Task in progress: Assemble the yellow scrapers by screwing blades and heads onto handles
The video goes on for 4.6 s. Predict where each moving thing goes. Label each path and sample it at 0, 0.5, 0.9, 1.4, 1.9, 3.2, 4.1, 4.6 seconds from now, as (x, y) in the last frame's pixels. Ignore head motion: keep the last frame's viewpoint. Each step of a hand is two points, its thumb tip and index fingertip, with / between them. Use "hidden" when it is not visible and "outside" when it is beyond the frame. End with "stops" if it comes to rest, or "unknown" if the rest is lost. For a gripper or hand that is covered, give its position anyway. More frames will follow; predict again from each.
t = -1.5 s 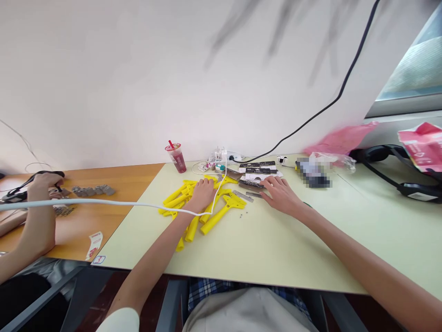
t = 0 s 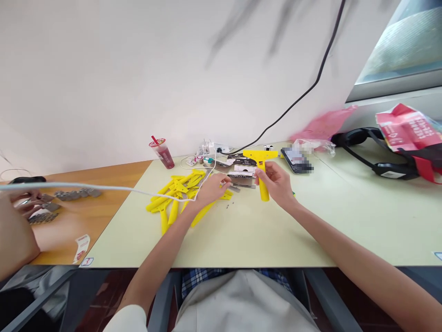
yellow scraper handle: (262, 172) (261, 173) (260, 173) (262, 174) (256, 182) (252, 200) stops
yellow scraper head plate: hidden hidden (224, 189) (217, 180) (197, 172) (234, 187) (238, 186) (238, 186)
left hand: (231, 183)/(232, 183) (228, 195)/(228, 192) (224, 195)/(228, 191) (225, 177)/(224, 172) (210, 169)/(207, 168) (232, 183)/(232, 184) (234, 188)/(237, 186) (232, 189)/(238, 185)
right hand: (257, 170)/(259, 170) (254, 172)/(257, 173) (254, 172)/(256, 174) (257, 169)/(258, 173) (249, 174)/(251, 180) (238, 187)/(240, 190) (238, 188)/(239, 193) (238, 189)/(240, 194)

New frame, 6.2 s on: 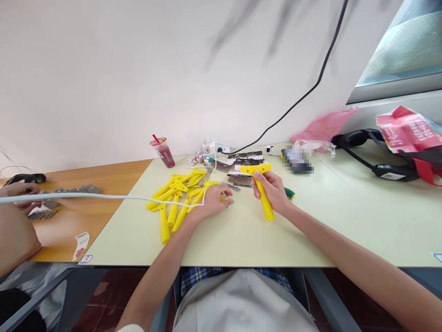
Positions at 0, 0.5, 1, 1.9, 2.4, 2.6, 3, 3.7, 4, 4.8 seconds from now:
yellow scraper handle: (261, 188) (257, 197) (258, 195) (257, 199) (254, 210) stops
yellow scraper head plate: (256, 169) (246, 180) (247, 178) (242, 184) (234, 198) (234, 197) (235, 196) (235, 197) (238, 196) (238, 195)
metal scraper blade: (233, 187) (233, 187) (233, 186) (224, 180) (232, 190) (232, 190) (234, 190) (234, 191) (236, 190) (238, 188)
left hand: (232, 201)/(231, 198) (234, 202)/(233, 202) (229, 187)/(231, 186) (230, 176)/(227, 176) (239, 191)/(235, 190) (239, 192)/(235, 190) (238, 190)/(238, 190) (237, 193)/(238, 190) stops
right hand: (256, 171)/(255, 181) (243, 179)/(248, 190) (243, 180)/(249, 189) (241, 187)/(246, 195) (234, 201)/(241, 206) (234, 201)/(241, 205) (234, 202)/(243, 206) (235, 202)/(244, 208) (235, 199)/(245, 208) (236, 192)/(246, 206)

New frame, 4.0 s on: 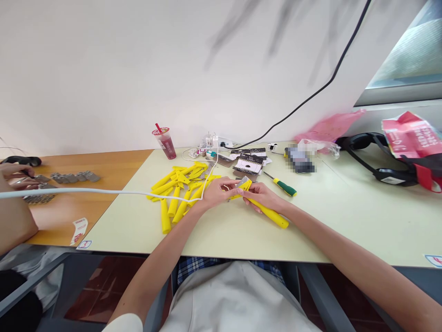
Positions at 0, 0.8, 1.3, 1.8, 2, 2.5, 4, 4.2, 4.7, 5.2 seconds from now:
yellow scraper head plate: (241, 190) (241, 189) (243, 188) (247, 180) (247, 179) (246, 180) (246, 181) (246, 181) (247, 182) (250, 177)
metal scraper blade: (240, 184) (242, 183) (244, 181) (247, 175) (247, 174) (246, 175) (245, 176) (245, 176) (246, 177) (249, 173)
left hand: (244, 191)/(243, 184) (242, 188)/(241, 186) (244, 188)/(240, 184) (240, 180)/(237, 179) (239, 181)/(237, 177) (241, 184)/(235, 181) (236, 180)/(240, 179) (236, 181)/(240, 179) (238, 182)/(241, 180) (235, 178)/(237, 175)
right hand: (238, 193)/(247, 202) (239, 186)/(248, 200) (237, 192)/(249, 200) (243, 182)/(250, 193) (244, 179)/(250, 192) (241, 184)/(249, 193) (240, 186)/(251, 196) (241, 185)/(252, 196) (241, 186)/(251, 196) (245, 180)/(255, 193)

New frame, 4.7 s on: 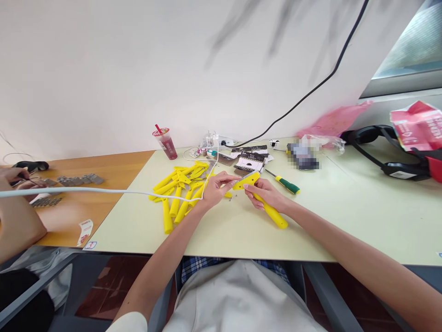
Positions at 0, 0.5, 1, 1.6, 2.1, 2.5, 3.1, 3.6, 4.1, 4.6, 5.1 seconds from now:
yellow scraper handle: (261, 199) (262, 195) (271, 183) (266, 190) (267, 188) (263, 193) (261, 195) (267, 189) stops
yellow scraper head plate: (247, 181) (250, 176) (269, 162) (260, 170) (260, 169) (252, 175) (250, 177) (259, 171) (255, 173) stops
left hand: (238, 181)/(242, 179) (235, 177)/(238, 173) (231, 185)/(234, 185) (225, 180)/(228, 178) (241, 179)/(241, 181) (234, 173)/(234, 171) (230, 171)/(231, 175) (221, 171)/(227, 171) (224, 182)/(222, 183) (223, 181)/(223, 182) (232, 180)/(229, 183)
right hand: (241, 185)/(252, 195) (246, 179)/(256, 191) (263, 162)/(267, 176) (253, 170)/(260, 180) (254, 169)/(260, 178) (246, 176)/(254, 186) (244, 179)/(253, 188) (253, 172)/(259, 177) (249, 174)/(258, 181) stops

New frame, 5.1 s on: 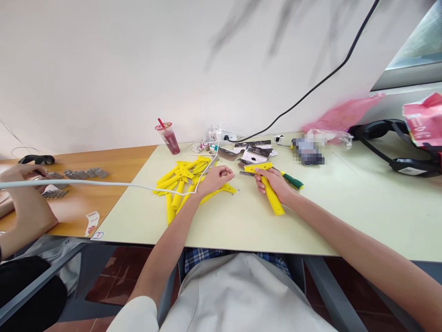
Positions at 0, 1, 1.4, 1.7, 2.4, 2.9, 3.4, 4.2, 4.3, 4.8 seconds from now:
small metal screw: hidden hidden hidden hidden (233, 195) (233, 195) (233, 195) (234, 194) (235, 193) (237, 180)
left hand: (235, 175)/(232, 178) (248, 189)/(249, 190) (243, 175)/(241, 179) (232, 166)/(232, 166) (239, 180)/(233, 182) (242, 191)/(239, 191) (241, 171)/(234, 179) (237, 193)/(234, 191) (236, 193)/(234, 192) (240, 179)/(234, 182)

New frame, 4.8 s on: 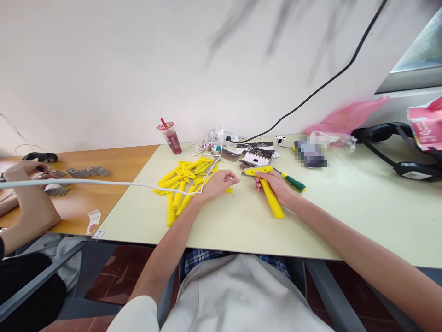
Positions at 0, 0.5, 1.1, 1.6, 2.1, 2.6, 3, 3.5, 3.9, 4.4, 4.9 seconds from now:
yellow scraper handle: (268, 189) (262, 198) (263, 197) (262, 196) (262, 196) (262, 197) (261, 199) (261, 207) stops
yellow scraper head plate: (258, 171) (250, 179) (251, 178) (248, 178) (249, 179) (248, 179) (246, 182) (241, 191) stops
left hand: (242, 180)/(235, 183) (248, 179)/(240, 183) (247, 183)/(241, 179) (226, 171)/(229, 162) (228, 171)/(229, 160) (236, 165)/(235, 172) (248, 174)/(241, 177) (253, 186)/(245, 186) (254, 189)/(245, 182) stops
right hand: (252, 172)/(258, 177) (245, 183)/(248, 187) (244, 183)/(249, 188) (246, 181)/(251, 188) (245, 182)/(251, 188) (244, 183)/(250, 188) (243, 186)/(249, 192) (239, 193)/(247, 202) stops

